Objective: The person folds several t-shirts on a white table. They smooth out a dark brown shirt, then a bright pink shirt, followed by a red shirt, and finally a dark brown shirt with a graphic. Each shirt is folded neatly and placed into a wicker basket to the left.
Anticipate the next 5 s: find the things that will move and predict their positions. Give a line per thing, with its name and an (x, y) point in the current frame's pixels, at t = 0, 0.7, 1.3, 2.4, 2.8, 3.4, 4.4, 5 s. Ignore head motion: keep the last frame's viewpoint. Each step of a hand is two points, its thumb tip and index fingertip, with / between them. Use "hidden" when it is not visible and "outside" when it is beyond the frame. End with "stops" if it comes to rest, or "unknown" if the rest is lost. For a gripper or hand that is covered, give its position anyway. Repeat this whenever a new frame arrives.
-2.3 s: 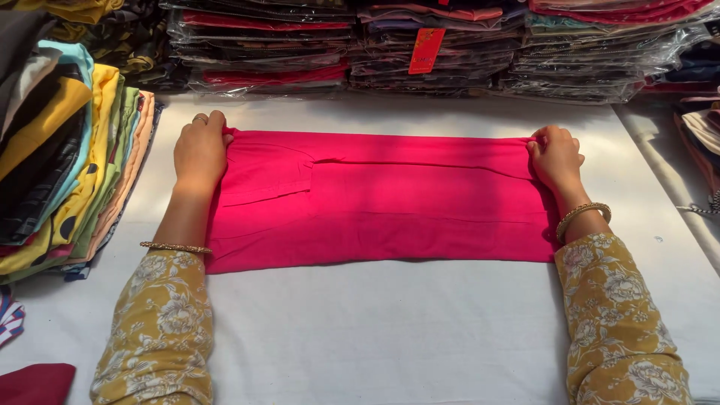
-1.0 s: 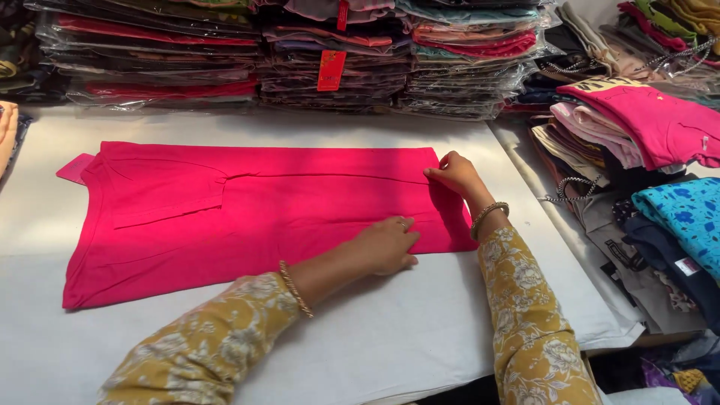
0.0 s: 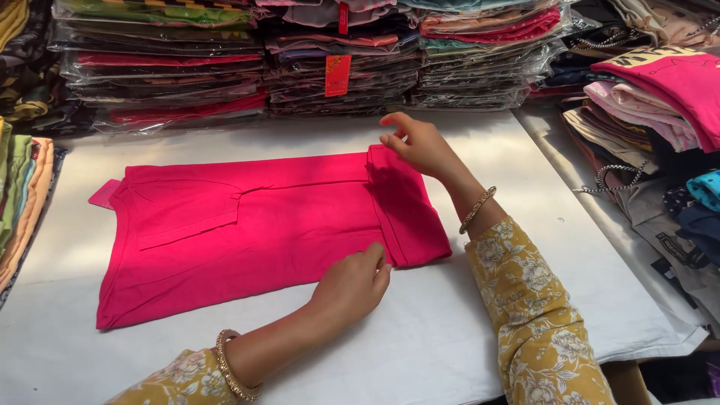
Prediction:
bright pink printed t-shirt: (270, 231) (272, 244) (261, 238) (272, 235) (286, 237) stops
left hand: (387, 267)/(376, 270) (425, 280)/(435, 267) (419, 285)/(435, 264) (351, 193)/(333, 165) (345, 200)/(330, 170) (338, 199)/(324, 169) (340, 198)/(327, 168) (345, 208)/(345, 181)
right hand: (380, 141)/(382, 125) (400, 161)/(397, 149) (385, 169)/(383, 155) (395, 192)/(396, 174) (501, 176)/(498, 161) (495, 218)/(489, 208) (473, 192)/(469, 180) (461, 183)/(453, 176)

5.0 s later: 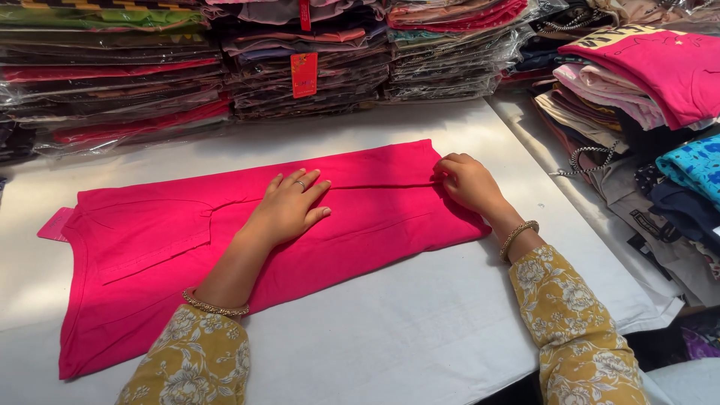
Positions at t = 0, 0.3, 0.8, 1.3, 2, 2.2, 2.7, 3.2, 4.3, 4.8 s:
bright pink printed t-shirt: (270, 242) (263, 240) (262, 240) (271, 244) (265, 254) (263, 246) (264, 242) (259, 249) (214, 267) (190, 276)
left hand: (328, 211)/(326, 182) (333, 219)/(334, 186) (334, 219)/(326, 177) (466, 273)/(456, 230) (451, 253)/(460, 221) (425, 265)/(426, 247) (409, 275)/(402, 270) (426, 292)/(447, 266) (217, 303)/(206, 287) (90, 357)/(69, 356)
right hand: (445, 179)/(437, 172) (367, 178)/(366, 150) (422, 163)/(421, 145) (419, 167)/(424, 147) (409, 161)/(410, 136) (374, 165)/(371, 145) (370, 148)/(367, 141) (408, 166)/(396, 159) (265, 146)/(258, 138) (115, 200)/(105, 194)

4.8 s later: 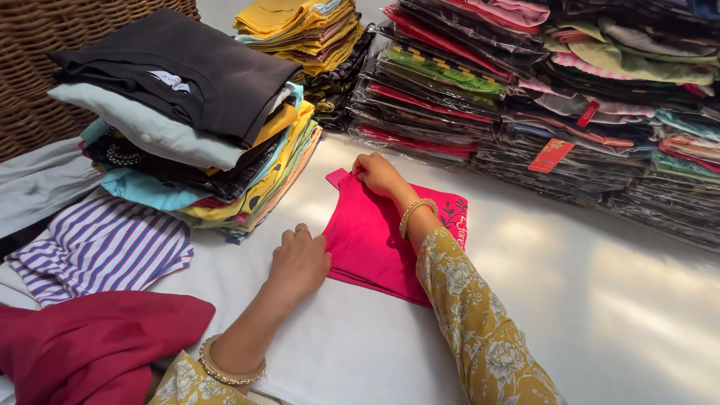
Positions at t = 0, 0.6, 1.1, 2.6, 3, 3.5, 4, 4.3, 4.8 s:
bright pink printed t-shirt: (382, 242) (450, 208) (540, 227) (506, 236) (507, 234) (500, 233) (504, 237) (501, 243) (504, 244)
left hand: (326, 254)/(316, 248) (353, 196)/(346, 194) (492, 161)/(493, 153) (446, 228)/(449, 222) (454, 232)/(461, 224) (445, 253)/(450, 243) (447, 263)/(452, 245) (448, 266)/(452, 251) (445, 253)/(444, 230)
right hand: (359, 176)/(356, 170) (530, 158)/(542, 136) (645, 221)/(654, 207) (569, 272)/(574, 261) (575, 263)/(573, 256) (577, 272)/(573, 277) (569, 288)/(574, 285) (566, 250)/(571, 247) (572, 253)/(578, 248)

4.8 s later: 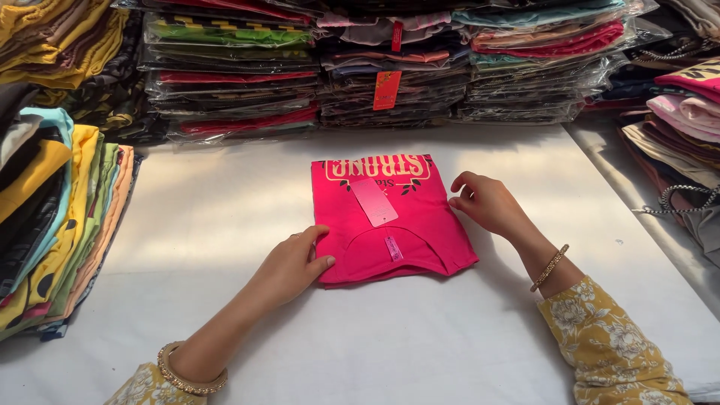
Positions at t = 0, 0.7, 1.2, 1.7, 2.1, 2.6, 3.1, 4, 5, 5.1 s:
bright pink printed t-shirt: (388, 219) (383, 216) (382, 234) outside outside outside outside outside stops
red t-shirt: outside outside outside outside outside outside outside outside (358, 244) (349, 234)
left hand: (331, 259)/(322, 232) (334, 271)/(344, 257) (313, 249)/(317, 248) outside outside outside outside outside (370, 249)/(374, 204) (380, 257)/(391, 205)
right hand: (453, 201)/(457, 192) (454, 273)/(436, 246) (455, 235)/(445, 215) (171, 59)/(172, 43) outside (7, 255)/outside (307, 288)/(280, 257) (378, 266)/(362, 239) (385, 255)/(376, 235) (389, 221)/(386, 214)

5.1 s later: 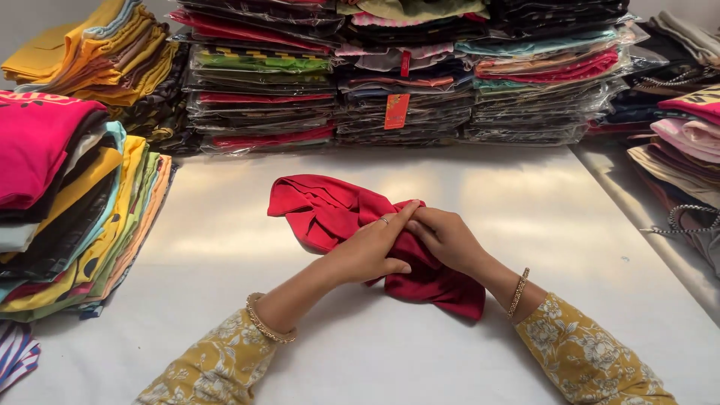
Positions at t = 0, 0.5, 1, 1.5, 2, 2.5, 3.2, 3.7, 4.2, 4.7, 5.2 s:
red t-shirt: (371, 236) (367, 194) (295, 258) (306, 260) (336, 232) (635, 279) (360, 229) (361, 222) (367, 243) (364, 249) (354, 214)
left hand: (401, 260)/(413, 210) (315, 152)/(317, 144) (180, 122)/(191, 111) (356, 210)/(360, 205) (271, 205)/(280, 184) outside (297, 264)/(297, 235) (305, 323)/(321, 284) (253, 325)/(272, 317) (233, 378)/(262, 361) (248, 192)/(252, 192)
right hand: (411, 227)/(409, 221) (468, 163)/(475, 151) (480, 168)/(472, 159) (412, 222)/(409, 216) (501, 179)/(493, 162) outside (350, 156)/(323, 137) (509, 263)/(483, 234) (527, 300)/(510, 293) (513, 328)/(501, 318) (481, 217)/(470, 224)

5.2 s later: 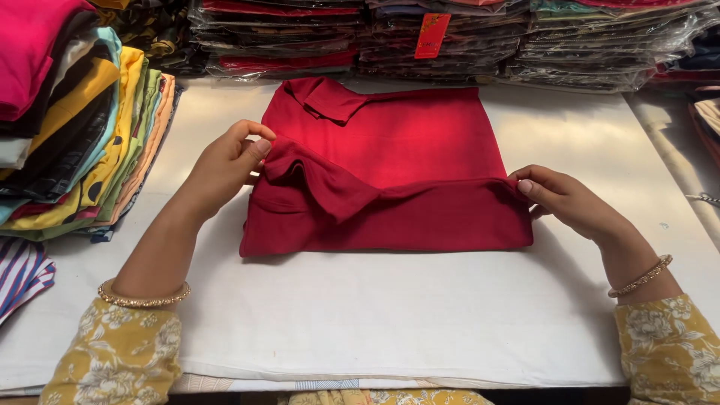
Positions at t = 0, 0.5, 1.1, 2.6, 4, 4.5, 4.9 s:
red t-shirt: (382, 174) (391, 181) (374, 200) (378, 202) (385, 196) (386, 210) (389, 221)
left hand: (268, 142)/(273, 142) (282, 249)/(282, 214) (238, 245)/(248, 223) (372, 252)/(373, 214) (347, 214)/(339, 181) (344, 176)/(339, 151) (342, 165)/(345, 135)
right hand: (521, 188)/(506, 194) (524, 263)/(504, 218) (531, 266)/(522, 246) (422, 208)/(415, 194) (469, 205)/(474, 172) (468, 160)/(477, 146) (442, 167)/(442, 141)

